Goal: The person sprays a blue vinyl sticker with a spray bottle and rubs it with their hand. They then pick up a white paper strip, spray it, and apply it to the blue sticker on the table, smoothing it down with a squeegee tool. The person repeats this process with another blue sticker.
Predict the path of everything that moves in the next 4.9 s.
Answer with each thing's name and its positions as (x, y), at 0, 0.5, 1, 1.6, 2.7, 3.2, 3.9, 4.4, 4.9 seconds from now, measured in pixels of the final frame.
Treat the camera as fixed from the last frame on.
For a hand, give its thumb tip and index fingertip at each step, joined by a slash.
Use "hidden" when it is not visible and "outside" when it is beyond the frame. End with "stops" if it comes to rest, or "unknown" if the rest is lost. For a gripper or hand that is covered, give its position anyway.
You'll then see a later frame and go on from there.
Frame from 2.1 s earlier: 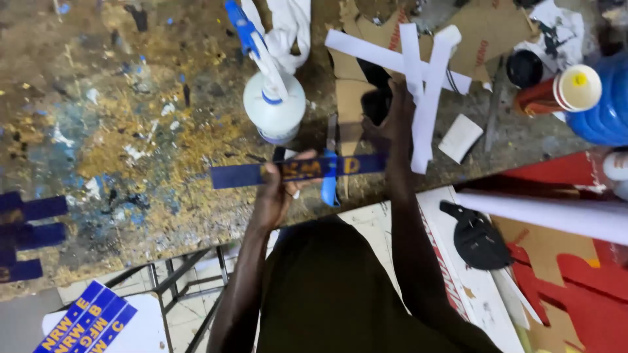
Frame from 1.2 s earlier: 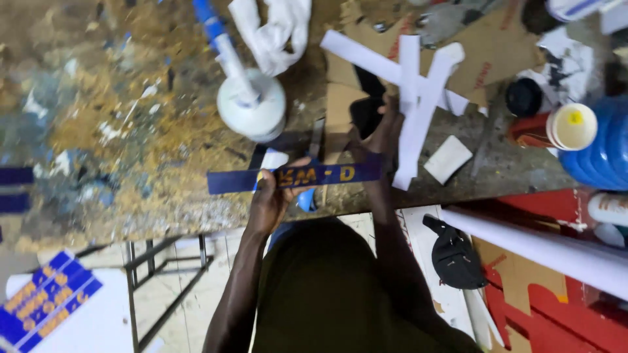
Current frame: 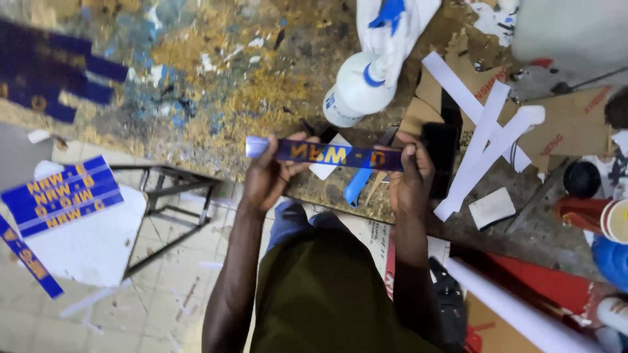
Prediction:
blue vinyl sticker lettered NRW - D: (326, 154) (256, 145) (229, 110) (227, 104) (208, 31) outside (209, 27) (182, 32) outside
white spray bottle with blue trigger: (365, 82) (365, 82) (365, 82) (358, 80) (259, 167) (213, 194) (250, 184) (256, 172) (230, 170)
left hand: (272, 136)/(305, 134) (163, 122)/(191, 123) (140, 82)/(153, 93) (127, 117)/(162, 115) (116, 87)/(143, 79) (79, 44)/(115, 34) (96, 56)/(128, 55) (68, 70)/(100, 67) (40, 37)/(80, 34)
right hand: (410, 147)/(401, 134) (335, 141)/(325, 137) (313, 136)/(318, 124) (376, 73)/(445, 25) (262, 141)/(254, 109) (190, 159)/(194, 147) (269, 154)/(266, 124) (282, 142)/(272, 118) (241, 135)/(237, 102)

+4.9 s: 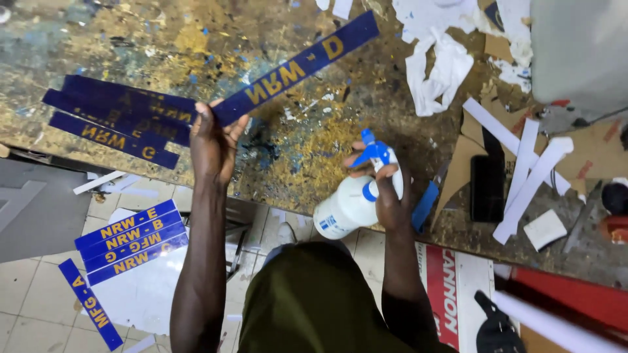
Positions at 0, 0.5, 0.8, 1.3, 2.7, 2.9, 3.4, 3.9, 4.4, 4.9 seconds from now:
blue vinyl sticker lettered NRW - D: (294, 71) (313, 63) (317, 57) (312, 59) (288, 130) (285, 128) (296, 153) (284, 148) (321, 149) (257, 150)
white spray bottle with blue trigger: (356, 199) (345, 211) (341, 220) (323, 213) (396, 112) (404, 114) stops
left hand: (199, 104)/(223, 100) (215, 103)/(239, 97) (220, 105)/(243, 98) (206, 96)/(231, 91) (198, 149)/(220, 147) (191, 143)/(215, 143) (205, 151)/(228, 154) (293, 183)/(303, 150) (231, 147)/(225, 115) (179, 167)/(196, 163)
right hand: (390, 166)/(355, 144) (346, 205)/(328, 167) (333, 205)/(319, 178) (331, 195)/(309, 176) (401, 88)/(444, 67) (413, 115)/(463, 100) (354, 145)/(328, 139) (337, 147)/(313, 139) (381, 159)/(360, 150) (290, 165)/(286, 158)

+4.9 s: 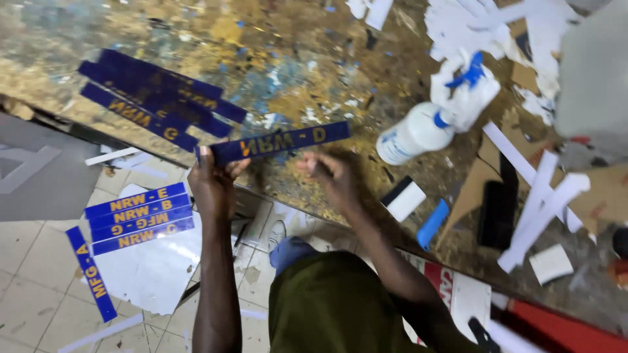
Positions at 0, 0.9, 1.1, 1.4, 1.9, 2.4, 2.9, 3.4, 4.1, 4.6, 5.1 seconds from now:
blue vinyl sticker lettered NRW - D: (279, 142) (262, 114) (285, 118) (287, 102) (345, 27) (373, 39) (362, 32) (382, 22) (374, 10) (334, 28) (312, 56)
white spray bottle with blue trigger: (427, 126) (427, 126) (427, 126) (427, 126) (404, 132) (402, 146) (385, 148) (367, 152) (379, 157) (371, 157) (389, 160)
left hand: (202, 148)/(218, 147) (184, 111)/(205, 108) (211, 116)/(230, 112) (203, 114)/(227, 104) (252, 30)/(280, 20) (282, 44)/(309, 30) (275, 36)/(299, 22) (308, 12)/(327, 3) (290, 29)/(301, 9) (243, 42)/(265, 25) (226, 67)/(251, 52)
right hand: (308, 162)/(304, 155) (366, 170)/(374, 159) (348, 189)/(381, 142) (435, 133)/(486, 124) (429, 104)/(441, 86) (420, 113)/(441, 93) (386, 124)/(383, 116) (351, 130)/(354, 111) (381, 129)/(380, 110) (379, 131)/(383, 118) (408, 132)/(406, 121)

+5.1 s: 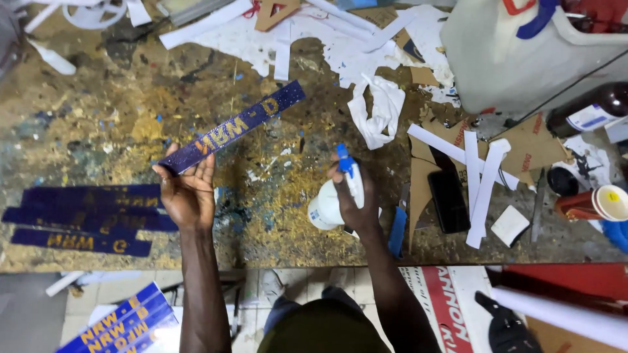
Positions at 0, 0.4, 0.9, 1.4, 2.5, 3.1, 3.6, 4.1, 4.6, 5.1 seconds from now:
blue vinyl sticker lettered NRW - D: (233, 128) (238, 167) (263, 207) (269, 209) stops
white spray bottle with blue trigger: (334, 199) (351, 144) stops
left hand: (153, 171)/(173, 147) (166, 208)/(185, 187) (194, 234)/(214, 219) (209, 229)/(232, 251) (289, 253)/(292, 233) (351, 277)/(344, 231) (401, 293)/(418, 248) (451, 313)/(468, 289) (494, 308)/(508, 293) (466, 249)/(469, 235)
right hand: (338, 172)/(333, 162) (359, 113)/(364, 100) (323, 194)/(331, 179) (319, 192)/(325, 179) (418, 310)/(419, 248) (395, 277)/(367, 236) (394, 285)/(397, 261) (480, 273)/(444, 251) (504, 268)/(491, 257) (475, 247)/(486, 229)

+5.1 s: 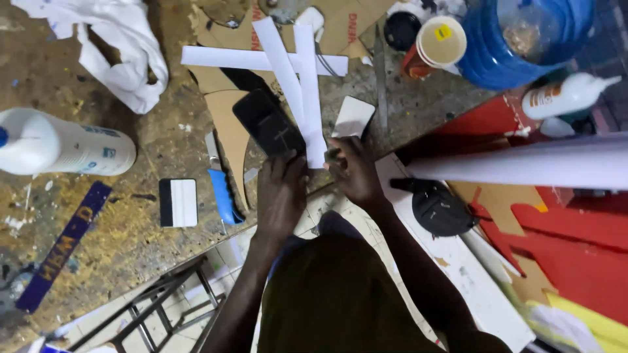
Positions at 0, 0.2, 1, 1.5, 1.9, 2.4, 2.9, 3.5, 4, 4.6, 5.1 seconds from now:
white paper strip with peel-off backing: (309, 94) (309, 94) (309, 94) (309, 94) (315, 88) (347, 154) (317, 189) (306, 187) (351, 150) (278, 178) (221, 252)
left hand: (307, 177)/(305, 160) (302, 192)/(297, 178) (320, 182)/(324, 171) (294, 199)/(299, 187) (296, 198)/(299, 184) (337, 163)/(333, 138) (321, 210)/(293, 166) (276, 198)/(279, 193) (281, 213)/(284, 210) (183, 310)/(160, 301) outside
right hand: (325, 165)/(329, 140) (324, 160)/(328, 139) (329, 191)/(340, 181) (305, 167)/(317, 146) (324, 157)/(323, 157) (340, 199)/(342, 196) (321, 166)/(318, 147) (304, 177)/(305, 171) (359, 144)/(359, 138) (270, 197)/(272, 185) (211, 282)/(210, 266)

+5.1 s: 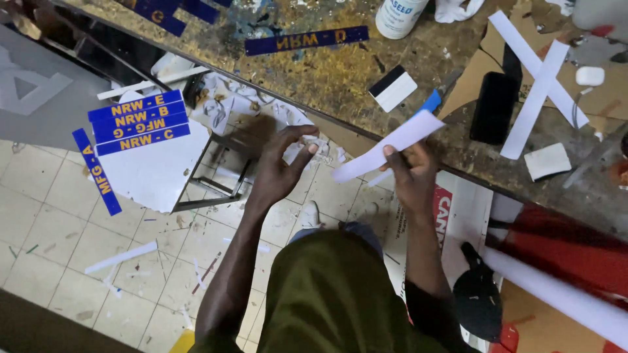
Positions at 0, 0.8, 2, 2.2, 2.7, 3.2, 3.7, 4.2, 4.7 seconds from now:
white paper strip with peel-off backing: (389, 147) (344, 151) (329, 137) (322, 138) (318, 143) (322, 150) (325, 145) (322, 135) (328, 120)
left hand: (318, 148)/(316, 125) (347, 145)/(350, 148) (333, 134)/(328, 136) (328, 134)/(322, 136) (327, 141)/(321, 141) (329, 155)/(316, 127) (323, 150)/(317, 139) (291, 126)/(296, 128) (234, 99)/(238, 100)
right hand: (388, 152)/(390, 144) (366, 146)/(357, 139) (346, 129)/(333, 124) (340, 128)/(326, 127) (335, 137)/(323, 138) (340, 151)/(335, 156) (331, 141)/(328, 146) (350, 140)/(344, 143) (423, 145)/(423, 149)

